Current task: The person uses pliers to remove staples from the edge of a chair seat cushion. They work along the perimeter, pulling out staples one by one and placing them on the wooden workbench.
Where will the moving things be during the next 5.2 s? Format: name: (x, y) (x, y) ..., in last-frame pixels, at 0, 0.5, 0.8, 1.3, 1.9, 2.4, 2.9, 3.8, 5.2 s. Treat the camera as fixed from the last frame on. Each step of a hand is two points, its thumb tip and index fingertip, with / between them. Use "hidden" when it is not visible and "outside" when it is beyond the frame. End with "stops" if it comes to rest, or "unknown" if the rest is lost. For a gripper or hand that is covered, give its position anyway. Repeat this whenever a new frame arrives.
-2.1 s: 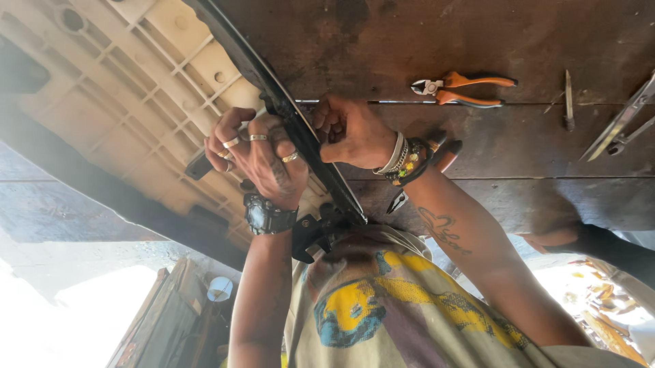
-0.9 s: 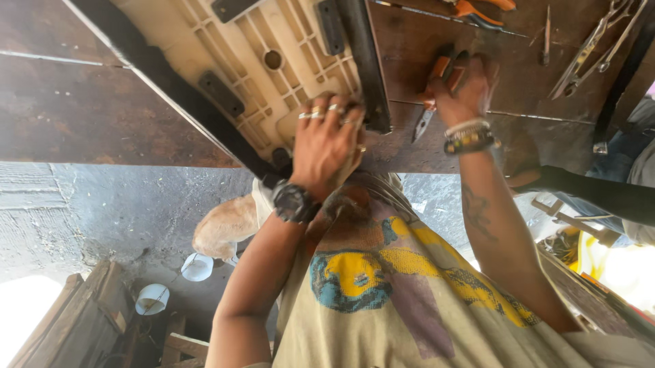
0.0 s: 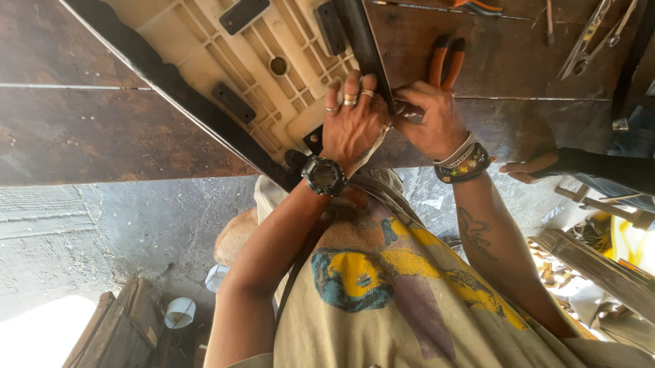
left hand: (381, 108)/(376, 95) (381, 119)/(379, 102) (380, 124)/(372, 101) (380, 107)/(374, 98) (383, 126)/(375, 108) (378, 124)/(375, 108) (376, 118)/(371, 109) (381, 115)/(375, 98) (384, 111)/(385, 98)
right hand: (390, 115)/(391, 99) (390, 120)/(390, 100) (388, 120)/(388, 101) (386, 121)/(388, 101) (388, 122)/(388, 100) (390, 121)/(389, 99) (393, 120)/(390, 97) (396, 99)/(391, 96) (383, 94)/(381, 78)

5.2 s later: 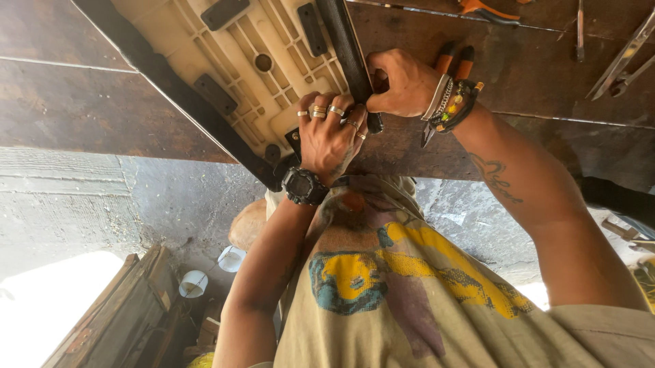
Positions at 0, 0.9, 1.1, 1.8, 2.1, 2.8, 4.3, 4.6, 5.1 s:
seat with beige plastic base and black cover: (241, 53) (223, 35) (223, 28) (219, 26) (216, 24) (215, 27) outside stops
thin pointed metal blade: (580, 31) (568, 51) (415, 120) (407, 111) (403, 108) (409, 101) (491, 81) (543, 41) outside
left hand: (363, 118)/(362, 106) (363, 117)/(365, 105) (362, 115)/(366, 104) (359, 114)/(360, 105) (362, 113)/(364, 101) (367, 122)/(363, 102) (444, 108)/(473, 62) (465, 99)/(486, 50) (204, 57)/(183, 23)
right hand: (369, 101)/(369, 84) (574, 47)/(565, 49) (423, 130)/(418, 125) (380, 137)/(388, 148) (405, 120)/(401, 115) (388, 110)/(394, 111) (464, 86)/(454, 83) (516, 55)/(517, 58) outside

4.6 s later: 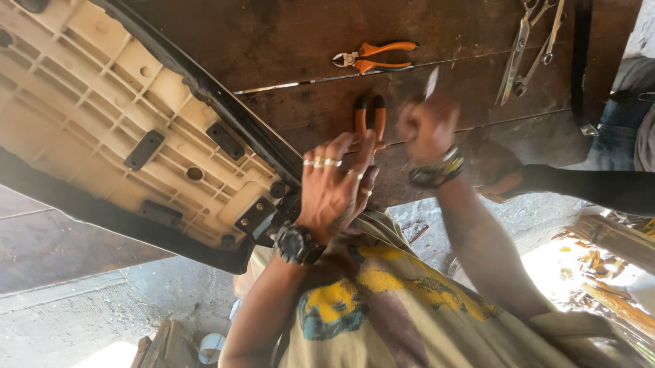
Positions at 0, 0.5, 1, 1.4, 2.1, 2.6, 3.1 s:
seat with beige plastic base and black cover: (123, 112) (123, 112) (123, 112) (135, 111) (118, 113) (104, 115) (96, 109)
orange-handled long-nose pliers: (370, 128) (370, 128) (370, 128) (370, 128) (370, 128) (380, 144) outside
thin pointed metal blade: (430, 87) (497, 18) (425, 33) (177, 10) (320, 28) (320, 28) hidden
left hand: (369, 167)/(367, 133) (140, 201)/(113, 189) (110, 142)/(87, 130) (139, 16)/(120, 1) unknown
right hand: (411, 104)/(412, 107) (475, 16)/(480, 20) (415, 48)/(408, 43) (152, 28)/(154, 14) (315, 30)/(317, 5) (358, 126)/(371, 102) outside

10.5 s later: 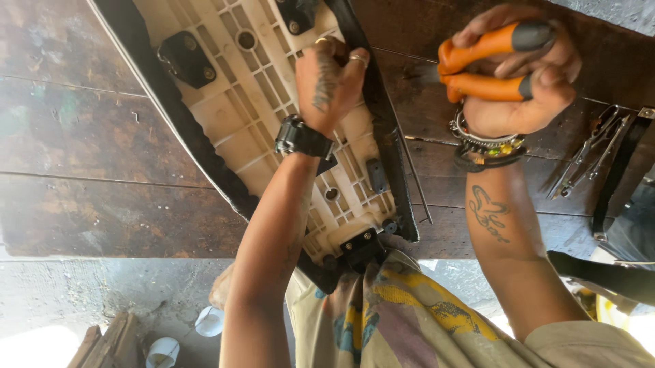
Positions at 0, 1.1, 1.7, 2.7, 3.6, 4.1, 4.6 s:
orange-handled long-nose pliers: (471, 70) (473, 129) (438, 112) (483, 101) (430, 39) (390, 59) (363, 21)
left hand: (359, 49)/(350, 64) (336, 33)/(343, 65) (343, 40)/(344, 69) (352, 69)/(347, 53) (348, 76)/(347, 52) (355, 66)/(352, 52) (359, 67)/(351, 50)
right hand: (547, 73)/(501, 72) (523, 133)/(492, 133) (426, 108)/(430, 112) (508, 93)/(474, 79) (542, 52)/(472, 50) (443, 107)/(417, 75) (429, 30)/(396, 6)

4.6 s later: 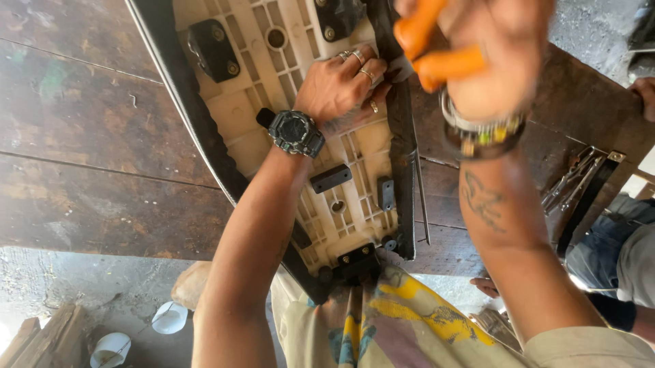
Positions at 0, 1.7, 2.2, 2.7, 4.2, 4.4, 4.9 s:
orange-handled long-nose pliers: (430, 51) hidden (454, 95) hidden (445, 49) (460, 75) (445, 79)

